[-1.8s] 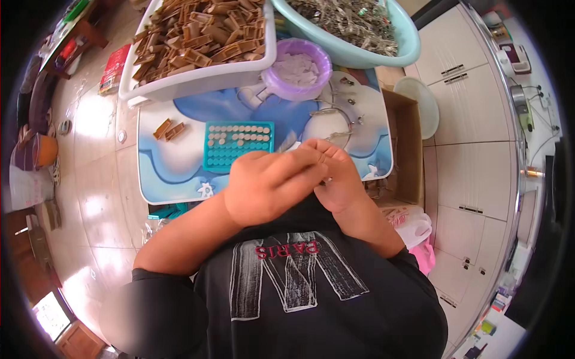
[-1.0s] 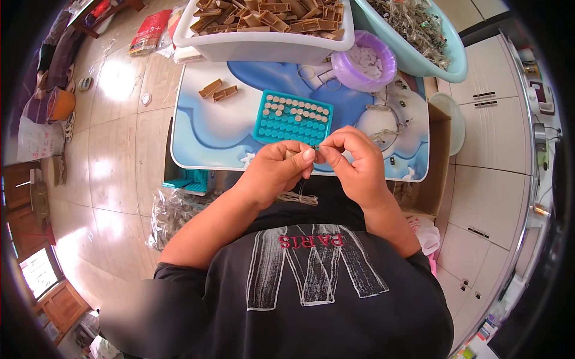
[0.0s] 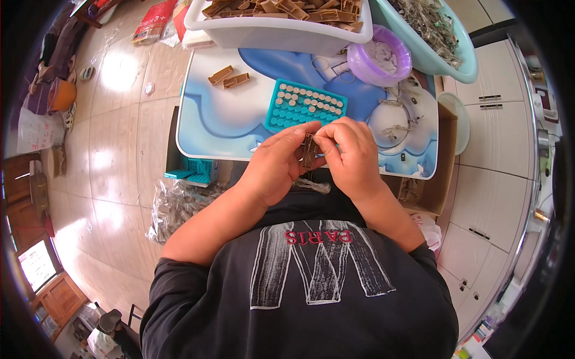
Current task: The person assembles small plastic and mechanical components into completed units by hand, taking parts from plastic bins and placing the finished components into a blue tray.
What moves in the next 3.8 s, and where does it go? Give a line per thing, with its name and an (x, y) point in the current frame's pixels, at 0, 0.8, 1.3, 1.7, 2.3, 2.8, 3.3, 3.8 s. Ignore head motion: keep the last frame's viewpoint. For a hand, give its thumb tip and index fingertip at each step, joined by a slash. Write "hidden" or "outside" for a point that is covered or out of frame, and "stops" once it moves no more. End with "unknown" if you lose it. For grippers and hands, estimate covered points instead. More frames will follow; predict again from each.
brown plastic casing half: (307, 152) (306, 151) (307, 152) (311, 150) (313, 150) (313, 155) (313, 154) (311, 139)
bundled wire with circuit board: (312, 186) (311, 183) (313, 179) (315, 178) (316, 186) (317, 186) (315, 185) (307, 174)
left hand: (297, 128)/(319, 124) (298, 133)/(316, 126) (300, 136)/(316, 126) (303, 138)/(317, 124) (306, 134)/(318, 125) (305, 134)/(316, 126) (308, 137)/(313, 123) (305, 123)/(303, 112)
right hand: (319, 139)/(328, 139) (318, 139)/(326, 139) (319, 137)/(325, 137) (321, 138)/(329, 137) (319, 141)/(326, 135) (317, 149)/(323, 144) (322, 152)/(323, 142) (314, 160)/(328, 139)

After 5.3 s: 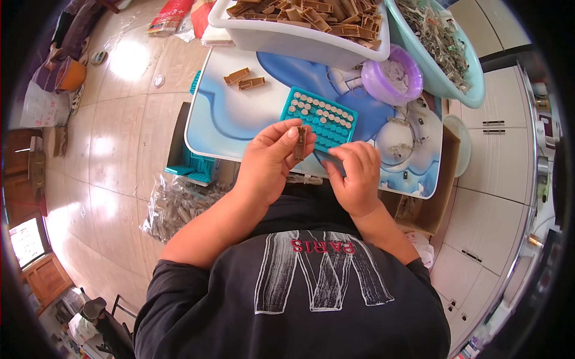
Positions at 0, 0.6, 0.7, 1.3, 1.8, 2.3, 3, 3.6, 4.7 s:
silver button battery: hidden hidden hidden hidden hidden hidden (309, 104) (309, 126) (311, 132)
left hand: (291, 127)/(299, 121) (302, 135)/(310, 129) (302, 136)/(310, 131) (300, 134)/(307, 128) stops
right hand: (329, 162)/(333, 153) (316, 160)/(313, 151) (315, 161)/(314, 153) (327, 128)/(333, 125) (321, 130)/(324, 123) (317, 122)/(323, 119) (318, 114)/(318, 105) (317, 127)/(324, 121) (314, 138)/(319, 133)

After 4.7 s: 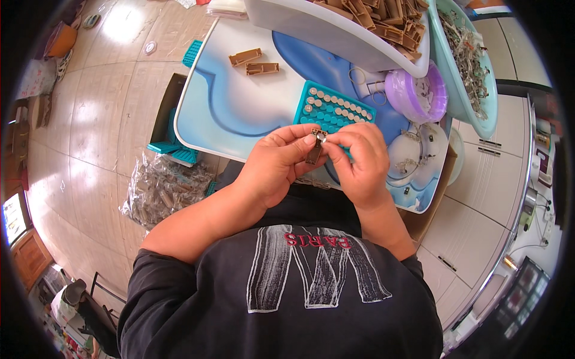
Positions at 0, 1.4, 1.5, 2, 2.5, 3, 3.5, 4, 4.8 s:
brown plastic casing half: (315, 147) (313, 146) (313, 146) (306, 148) (308, 153) (312, 146) (307, 145) (302, 144) (313, 152)
bundled wire with circuit board: hidden hidden hidden (312, 185) (313, 190) (308, 189) (308, 190) (300, 188) (320, 198)
brown plastic casing cover: (245, 57) (245, 57) (245, 57) (245, 57) (245, 57) (245, 57) (245, 57) (245, 57) (323, 137)
left hand: (310, 134)/(318, 129) (311, 133)/(320, 129) (310, 132)/(321, 129) (306, 137)/(317, 132) (309, 144)/(318, 139) (313, 144)/(320, 137) (307, 135)/(316, 132) (300, 126)/(311, 128) (308, 126)/(317, 127)
right hand: (325, 145)/(333, 141) (327, 144)/(327, 135) (328, 144)/(328, 134) (347, 137)/(351, 127) (344, 129)/(349, 123) (325, 151)/(331, 147) (321, 145)/(322, 141) (265, 61)/(266, 51) (328, 146)/(335, 131)

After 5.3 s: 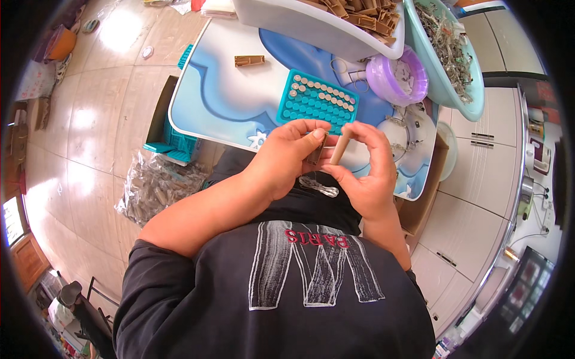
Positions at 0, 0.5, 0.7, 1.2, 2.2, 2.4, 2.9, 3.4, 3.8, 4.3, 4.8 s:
brown plastic casing half: (315, 151) (316, 145) (313, 145) (331, 144) (312, 125) (325, 130) (333, 133) (333, 145) (338, 159) (334, 141) (327, 134)
bundled wire with circuit board: (319, 186) (315, 176) (313, 175) hidden hidden hidden hidden (324, 178) (321, 187) (324, 171) (319, 162)
brown plastic casing cover: (340, 148) (324, 146) (322, 145) (340, 141) (329, 126) (331, 128) (339, 131) (338, 145) (342, 159) (338, 141) (330, 134)
left hand: (321, 127)/(328, 131) (315, 117)/(335, 126) (313, 117)/(335, 126) (336, 150)/(329, 110) (330, 128)/(325, 109) (334, 132)/(327, 112) (335, 130)/(340, 114) (335, 136)/(329, 97) (342, 142)/(339, 112) (334, 130)/(344, 121) (327, 118)/(336, 114)
right hand: (326, 167)/(349, 129) (321, 167)/(339, 113) (320, 164)/(335, 112) (334, 154)/(344, 124) (330, 145)/(341, 123) (327, 149)/(335, 137) (333, 148)/(340, 142) (346, 139)/(344, 124) (352, 150)/(337, 140) (412, 75)/(409, 70) (408, 75)/(407, 73)

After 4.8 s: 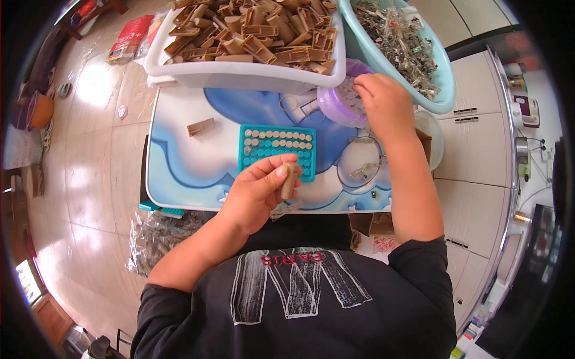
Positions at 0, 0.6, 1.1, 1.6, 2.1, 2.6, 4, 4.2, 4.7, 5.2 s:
left hand: (282, 167)/(294, 157) (277, 162)/(291, 151) (282, 166)/(291, 158) (282, 166)/(292, 160) (283, 167)/(293, 161) (285, 165)/(296, 159) (227, 139)/(234, 128) (218, 80)/(219, 73) (264, 36)/(247, 26) (244, 120)/(253, 113)
right hand: (360, 90)/(359, 89) (306, 173)/(307, 166) (307, 179)/(306, 176) (300, 180)/(308, 177) (305, 180)/(310, 175) (309, 177)/(314, 174) (411, 185)/(410, 183) (422, 177)/(422, 175) (411, 160)/(412, 154) (368, 167)/(378, 163)

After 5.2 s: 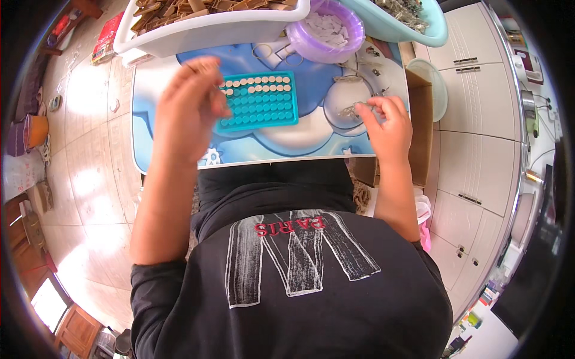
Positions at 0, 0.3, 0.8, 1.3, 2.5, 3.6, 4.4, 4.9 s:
brown plastic casing half: hidden (243, 123) (272, 127) hidden hidden (251, 133) (266, 136) (266, 135)
bundled wire with circuit board: hidden hidden (384, 80) (385, 97) (260, 173) (247, 191) (252, 186) (257, 191)
left hand: (206, 66)/(216, 60) (243, 124)/(251, 117) (286, 126)/(290, 128) (328, 122)/(337, 125) (266, 111)/(274, 116) (274, 123)/(279, 137) (253, 113)/(278, 110) (254, 114)/(280, 106)
right hand: (360, 106)/(371, 102) (358, 81)/(365, 85) (382, 86)/(382, 79) (395, 94)/(389, 88) (283, 132)/(286, 124) (290, 127)/(294, 123) (280, 124)/(281, 120) (278, 125)/(280, 121)

